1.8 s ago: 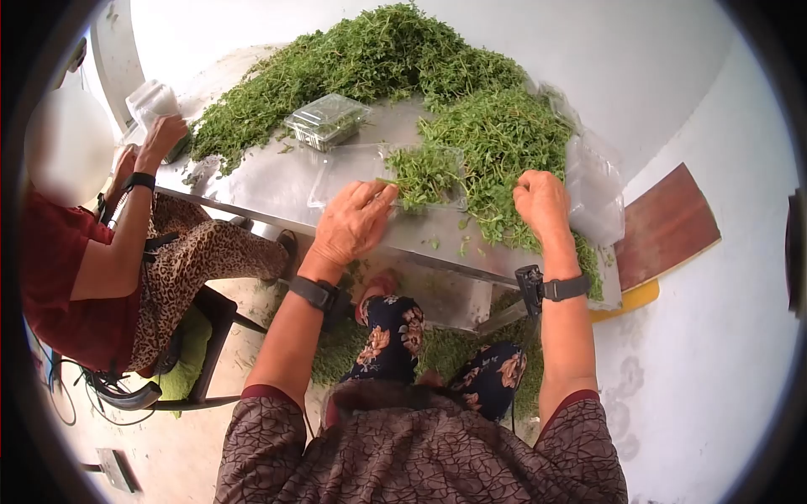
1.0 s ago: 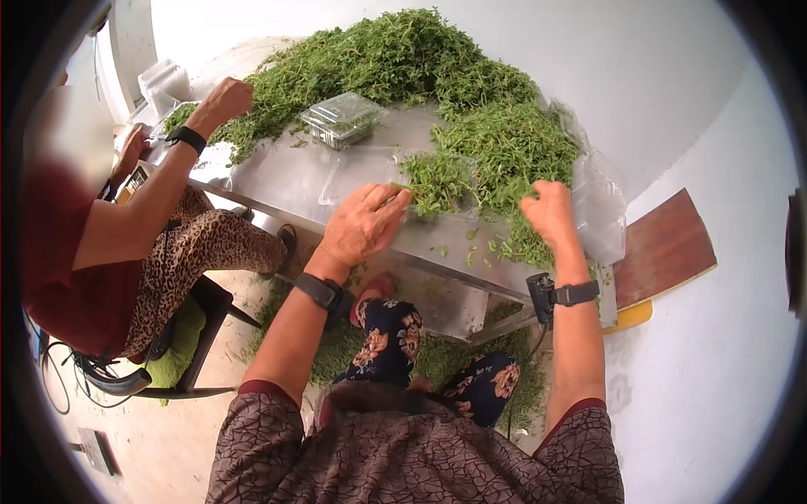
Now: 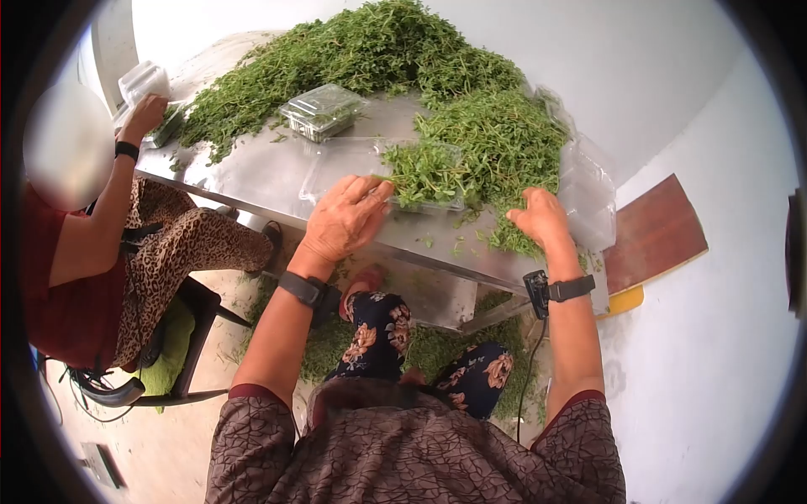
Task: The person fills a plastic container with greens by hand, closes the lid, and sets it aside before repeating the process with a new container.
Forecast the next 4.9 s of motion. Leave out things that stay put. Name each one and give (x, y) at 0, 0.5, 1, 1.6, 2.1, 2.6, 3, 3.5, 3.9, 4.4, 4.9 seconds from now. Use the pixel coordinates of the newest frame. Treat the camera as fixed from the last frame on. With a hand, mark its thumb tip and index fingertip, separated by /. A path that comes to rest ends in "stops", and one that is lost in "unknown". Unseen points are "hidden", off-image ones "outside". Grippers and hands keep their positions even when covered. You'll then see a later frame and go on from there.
clear plastic clamshell container: (388, 174) (392, 173) (386, 174) (386, 173) (395, 173) (394, 177) (400, 179) (407, 178) (405, 177) (408, 177) (402, 174)
left hand: (379, 207)/(392, 185) (378, 206)/(392, 184) (377, 206)/(390, 183) (379, 206)/(391, 185) (378, 209)/(391, 186) (375, 219)/(389, 184) (392, 223)/(408, 184) (409, 219)/(416, 180) (424, 212)/(416, 188) (436, 207)/(437, 175) (446, 214)/(434, 200)
right hand: (510, 210)/(527, 206) (536, 203)/(534, 198) (521, 222)/(524, 212) (479, 163)/(487, 150) (462, 196)/(462, 204) (466, 207)/(467, 198) (470, 207)/(465, 199) (465, 209)/(460, 200) stops

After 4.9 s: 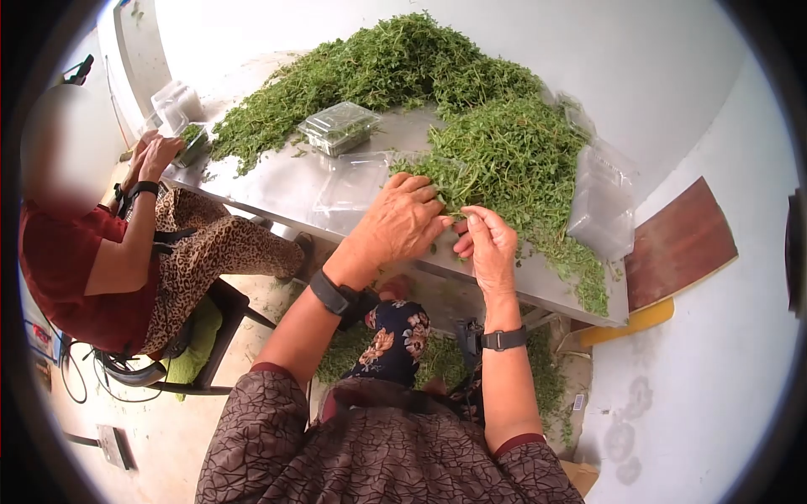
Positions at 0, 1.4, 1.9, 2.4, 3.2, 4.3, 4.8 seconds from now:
left hand: (446, 222)/(436, 208) (401, 197)/(404, 181) (396, 227)/(398, 208) (409, 227)/(422, 195) (406, 227)/(414, 190) (406, 226)/(414, 198) (408, 226)/(415, 201)

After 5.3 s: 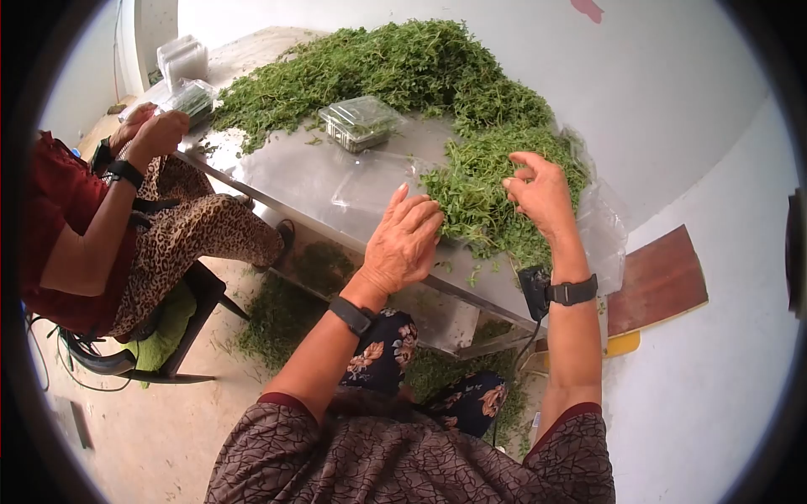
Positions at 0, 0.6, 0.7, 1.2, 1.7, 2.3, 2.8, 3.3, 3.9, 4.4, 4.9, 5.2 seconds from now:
clear plastic clamshell container: (426, 193) (429, 194) (429, 193) (426, 194) (423, 196) (422, 197) (433, 220) (441, 245) stops
right hand: (504, 184)/(508, 162) (509, 240)/(507, 232) (517, 234)/(515, 231) (500, 232)/(501, 212) (536, 191)/(531, 186) (485, 237)/(491, 215) (485, 256)/(487, 243) (503, 253)/(503, 242) stops

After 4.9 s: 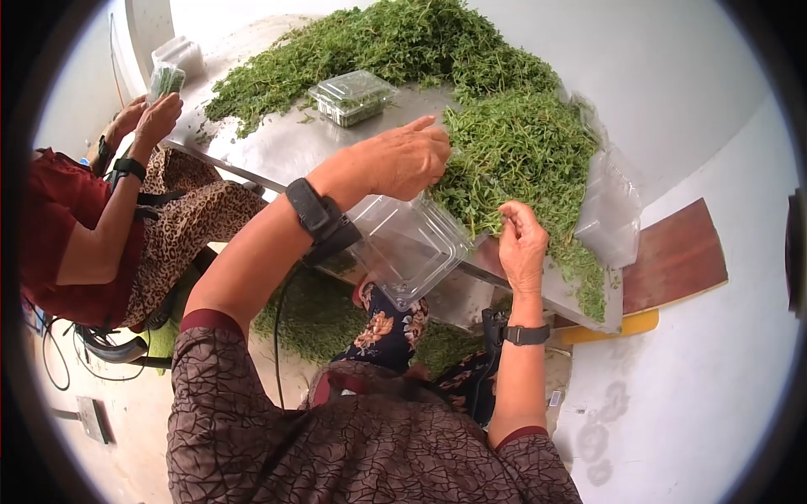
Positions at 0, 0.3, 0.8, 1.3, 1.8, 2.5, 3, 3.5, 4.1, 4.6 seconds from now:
left hand: (426, 178)/(419, 180) (421, 165)/(441, 159) (409, 178)/(432, 166) (402, 189)/(426, 171) (368, 205)/(407, 166) (389, 218)/(401, 167) (400, 231)/(405, 172) (415, 222)/(425, 175) stops
right hand: (503, 220)/(503, 206) (506, 222)/(502, 208) (507, 224)/(501, 209) (505, 219)/(502, 207) (506, 217)/(504, 202) (517, 214)/(518, 203) (522, 214)/(517, 210) (526, 211)/(523, 204) (528, 161)/(531, 143) (567, 149)/(566, 147)

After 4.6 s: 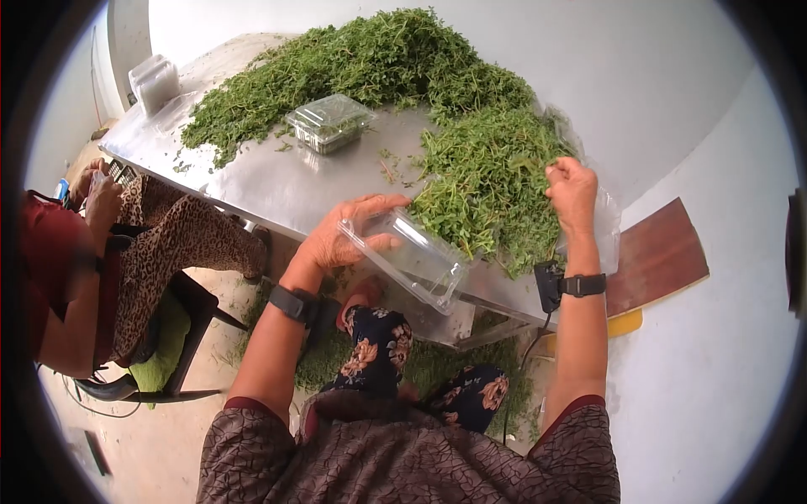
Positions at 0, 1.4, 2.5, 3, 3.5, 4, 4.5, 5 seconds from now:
clear plastic clamshell container: (431, 237) (429, 238) (465, 218) (467, 221) (465, 222) stops
left hand: (402, 248)/(403, 200) (399, 248)/(404, 200) (432, 204)/(420, 192) (426, 207)/(415, 204) (425, 208)/(418, 209) (425, 211)/(419, 209) (427, 213)/(419, 211) (438, 212)/(425, 202)
right hand: (546, 168)/(545, 166) (489, 216)/(486, 203) (501, 250)/(505, 240) (490, 272)/(501, 247) (499, 261)/(496, 248) (489, 243)/(499, 246) (496, 247)/(494, 242) (507, 243)/(504, 240)

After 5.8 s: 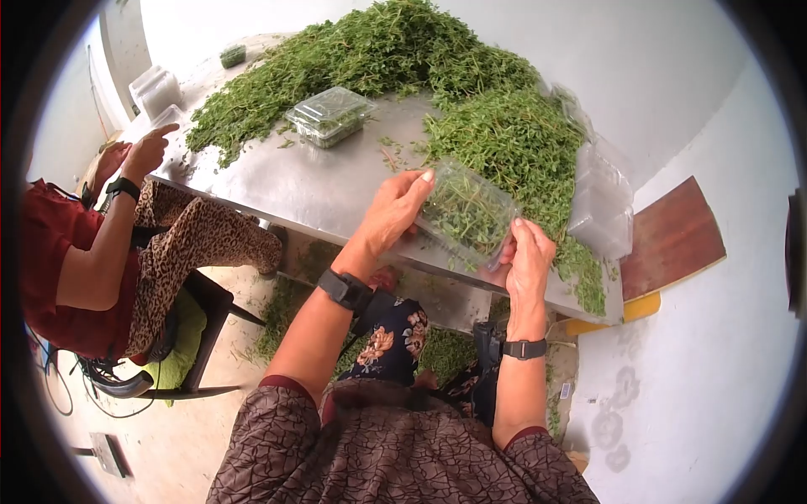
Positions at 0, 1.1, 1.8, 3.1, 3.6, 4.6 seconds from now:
right hand: (518, 218)/(506, 219) (517, 224)/(511, 200) (517, 227)/(511, 198) (518, 211)/(500, 195) (514, 210)/(514, 187) (516, 205)/(512, 186)

